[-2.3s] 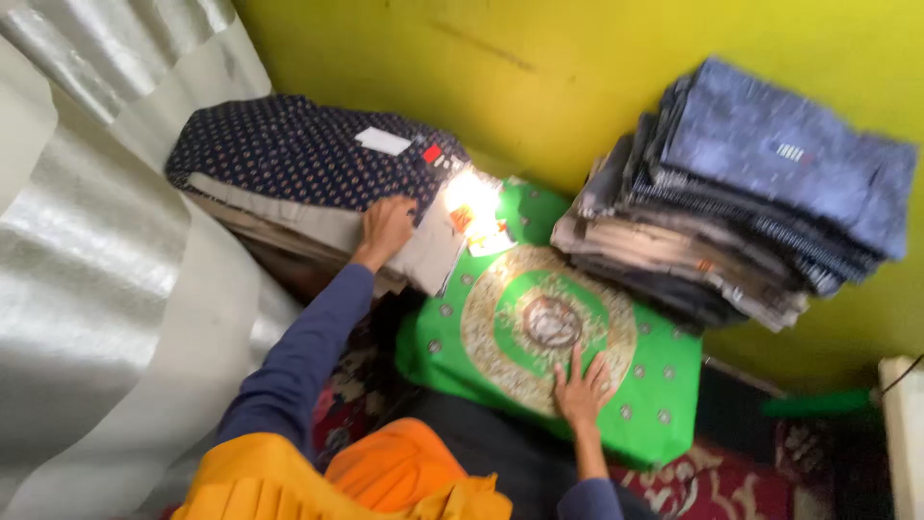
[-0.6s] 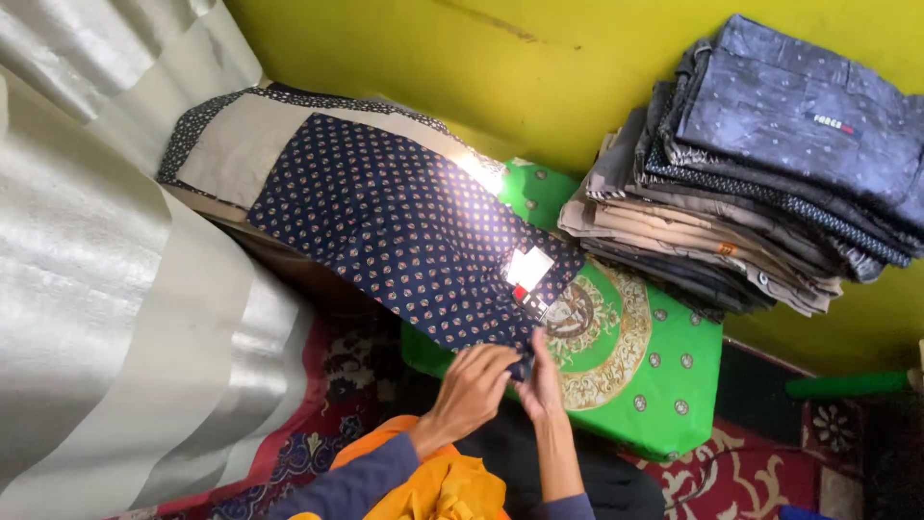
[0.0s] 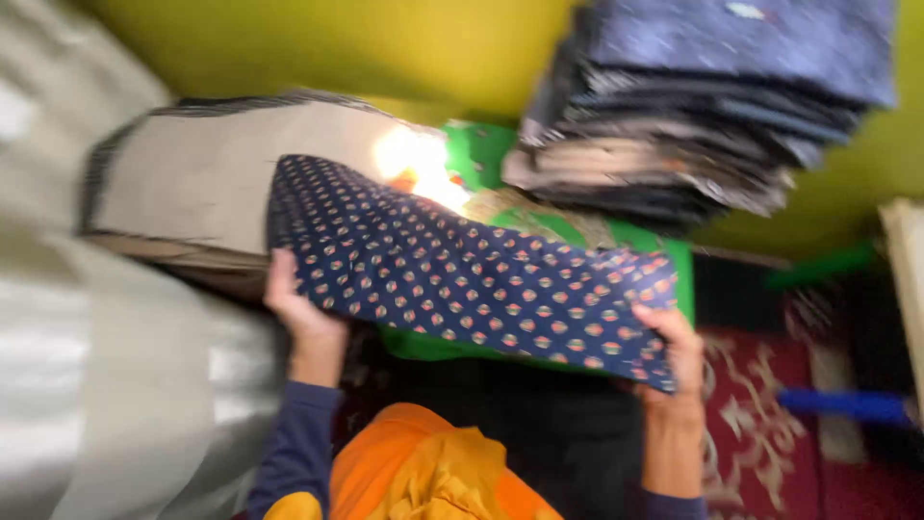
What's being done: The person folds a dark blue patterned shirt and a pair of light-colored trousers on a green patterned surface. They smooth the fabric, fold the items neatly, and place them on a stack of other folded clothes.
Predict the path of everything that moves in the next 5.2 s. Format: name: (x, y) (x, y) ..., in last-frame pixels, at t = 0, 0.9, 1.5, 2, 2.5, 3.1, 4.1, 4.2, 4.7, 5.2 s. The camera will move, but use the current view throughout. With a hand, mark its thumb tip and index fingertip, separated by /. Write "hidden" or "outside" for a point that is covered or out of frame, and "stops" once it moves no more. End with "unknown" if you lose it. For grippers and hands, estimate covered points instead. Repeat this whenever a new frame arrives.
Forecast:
dark blue patterned shorts: (469, 282) (539, 283) (527, 287) (539, 287) (554, 289) (549, 293) (542, 280) stops
left hand: (280, 238)/(292, 231) (413, 308)/(400, 296) (380, 305)/(368, 288) (388, 305)/(382, 293) (498, 309)/(500, 313) (507, 302)/(504, 271) (528, 239)/(531, 206) (545, 243)/(546, 219) (457, 256)/(454, 230) (440, 289)/(435, 264)
right hand: (652, 313)/(656, 312) (653, 371)/(666, 355) (631, 316)/(651, 304) (482, 328)/(483, 302) (487, 316)/(483, 299) (663, 366)/(680, 363) (626, 312)/(636, 328) stops

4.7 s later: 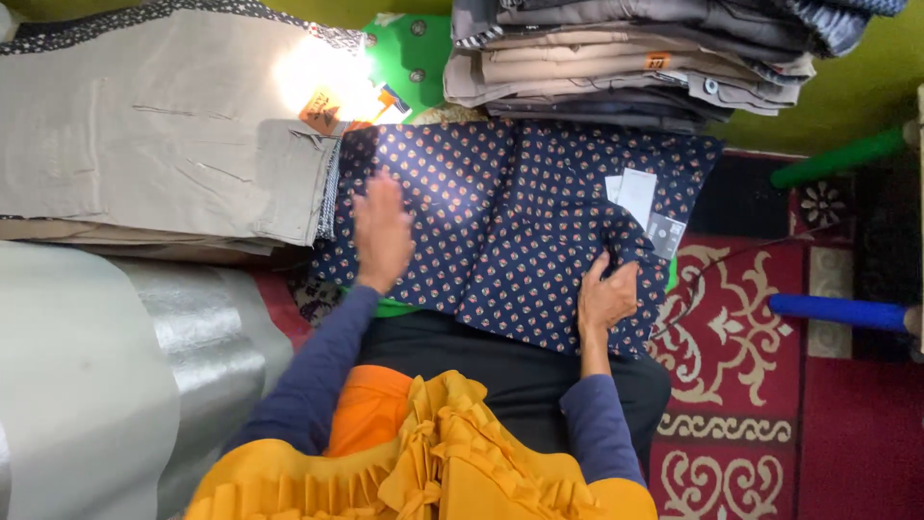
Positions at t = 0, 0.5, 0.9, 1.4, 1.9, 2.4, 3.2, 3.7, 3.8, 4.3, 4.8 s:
dark blue patterned shorts: (513, 228) (511, 230) (509, 231) (513, 228) (513, 227) (518, 227) (518, 228) (514, 225) (504, 226) (501, 237) (476, 223)
left hand: (405, 210)/(395, 180) (385, 254)/(376, 226) (482, 179)/(486, 152) (502, 174)/(502, 141) (476, 195)/(476, 164) (436, 269)/(421, 230) (472, 159)/(457, 126) (410, 295)/(434, 260) (428, 319)/(452, 271) (413, 290)/(422, 298) (386, 277)/(388, 291)
right hand: (608, 255)/(618, 271) (609, 253)/(618, 271) (608, 259)/(617, 275) (610, 256)/(623, 273) (609, 252)/(618, 271) (611, 252)/(620, 269) (609, 253)/(620, 270) (601, 268)/(623, 264) (601, 266)/(619, 253) (398, 284)/(408, 241) (560, 351)/(555, 300)

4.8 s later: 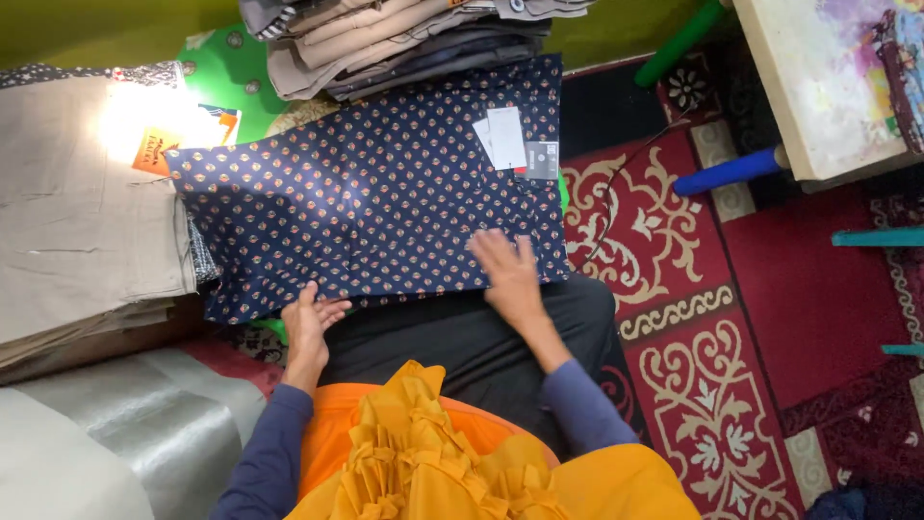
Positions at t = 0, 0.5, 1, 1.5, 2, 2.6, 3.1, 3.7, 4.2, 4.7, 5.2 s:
dark blue patterned shorts: (378, 202) (400, 182) (394, 185) (406, 183) (419, 178) (418, 175) (410, 187) (404, 182) (409, 185) (415, 182) (402, 192)
left hand: (309, 283)/(319, 296) (295, 201)/(311, 200) (498, 263)/(491, 218) (424, 228)/(427, 226) (526, 202)/(539, 173) (525, 210)/(540, 174) (458, 234)/(472, 229) (437, 242)/(451, 230) (447, 217)/(453, 220) (483, 175)/(486, 169) (456, 293)/(471, 253)
right hand: (495, 288)/(471, 242) (533, 155)/(550, 144) (517, 146)/(530, 136) (530, 145)/(548, 126) (528, 223)/(540, 212) (502, 225)/(498, 220) (473, 223)/(481, 221) (534, 216)/(536, 217) (500, 231)/(497, 222) (499, 239)/(493, 215) (573, 235)/(557, 225)

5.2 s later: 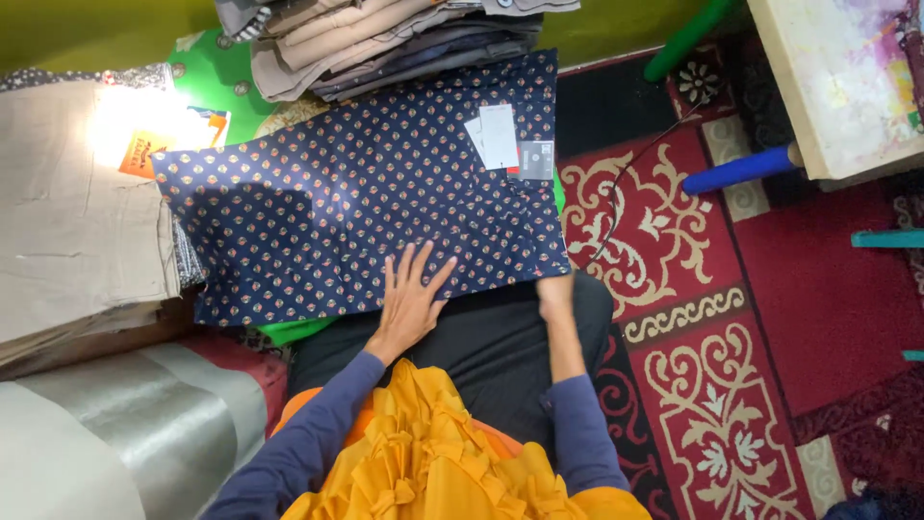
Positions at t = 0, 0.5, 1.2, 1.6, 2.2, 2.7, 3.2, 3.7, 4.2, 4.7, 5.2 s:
left hand: (441, 300)/(455, 259) (485, 239)/(486, 205) (490, 246)/(485, 206) (489, 244)/(484, 205) (491, 245)/(464, 204) (490, 244)/(474, 199) (414, 241)/(396, 203) (412, 208)/(409, 177) (292, 198)/(266, 170) (342, 285)/(333, 269) (311, 315)/(320, 310)
right hand: (564, 241)/(549, 229) (515, 212)/(540, 181) (483, 162)/(517, 132) (513, 176)/(500, 173) (529, 166)/(540, 137) (531, 163)/(525, 160) (533, 173)/(551, 158) (528, 197)/(543, 172) stops

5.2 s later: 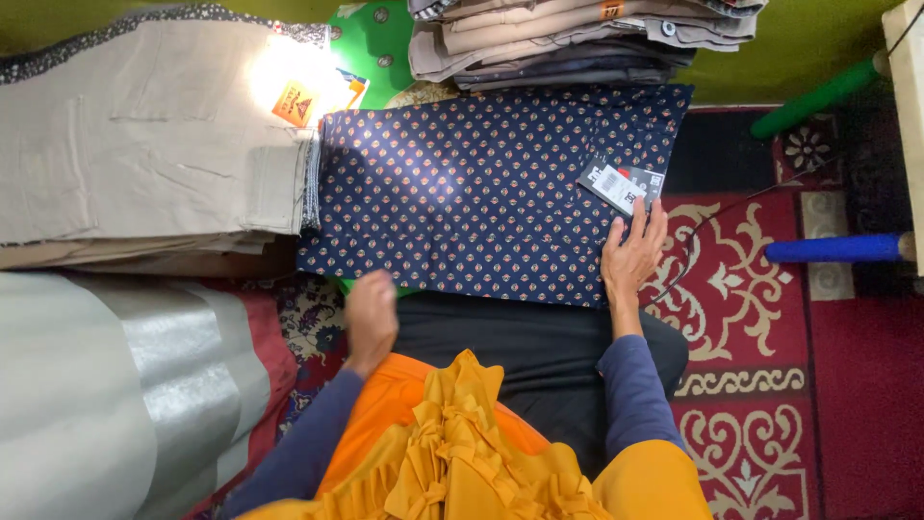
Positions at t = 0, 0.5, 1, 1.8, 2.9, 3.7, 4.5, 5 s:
dark blue patterned shorts: (488, 196) (488, 196) (488, 196) (488, 199) (466, 191) (481, 207) stops
left hand: (388, 289)/(394, 286) (415, 288)/(437, 275) (479, 313)/(482, 244) (375, 258)/(399, 237) (483, 196)/(494, 164) (521, 203)/(507, 164) (383, 220)/(359, 190) (484, 206)/(471, 167)
right hand: (618, 221)/(638, 199) (558, 254)/(587, 216) (584, 308)/(562, 257) (645, 240)/(626, 212) (614, 167)/(636, 145) (559, 190)/(579, 165) (558, 186)/(577, 161) (491, 204)/(498, 176)

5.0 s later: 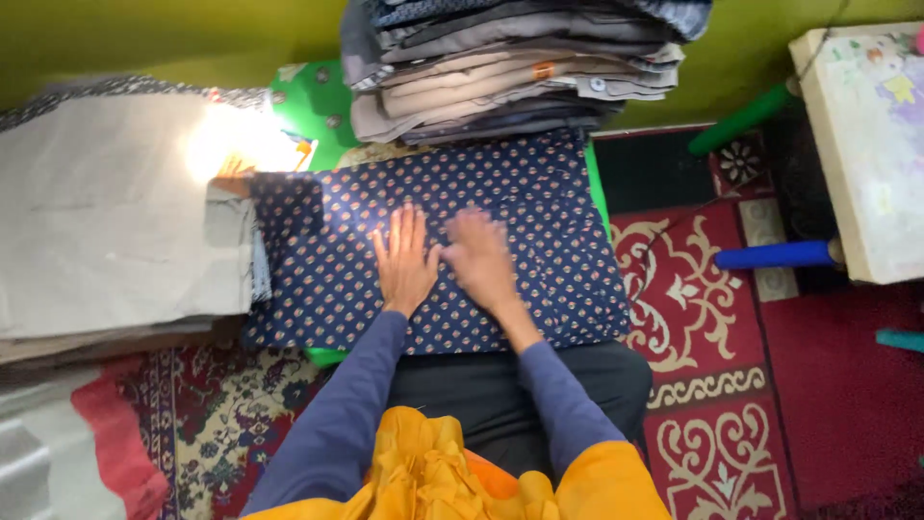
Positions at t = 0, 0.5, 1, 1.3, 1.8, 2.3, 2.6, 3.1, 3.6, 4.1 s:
left hand: (439, 247)/(421, 212) (430, 246)/(413, 212) (423, 241)/(414, 213) (414, 303)/(391, 270) (428, 262)/(412, 229) (433, 203)/(394, 170) (413, 211)/(373, 186) (408, 239)/(391, 208) (424, 274)/(390, 242) (289, 347)/(242, 347)
right hand: (445, 245)/(449, 217) (454, 220)/(477, 191) (525, 261)/(549, 232) stops

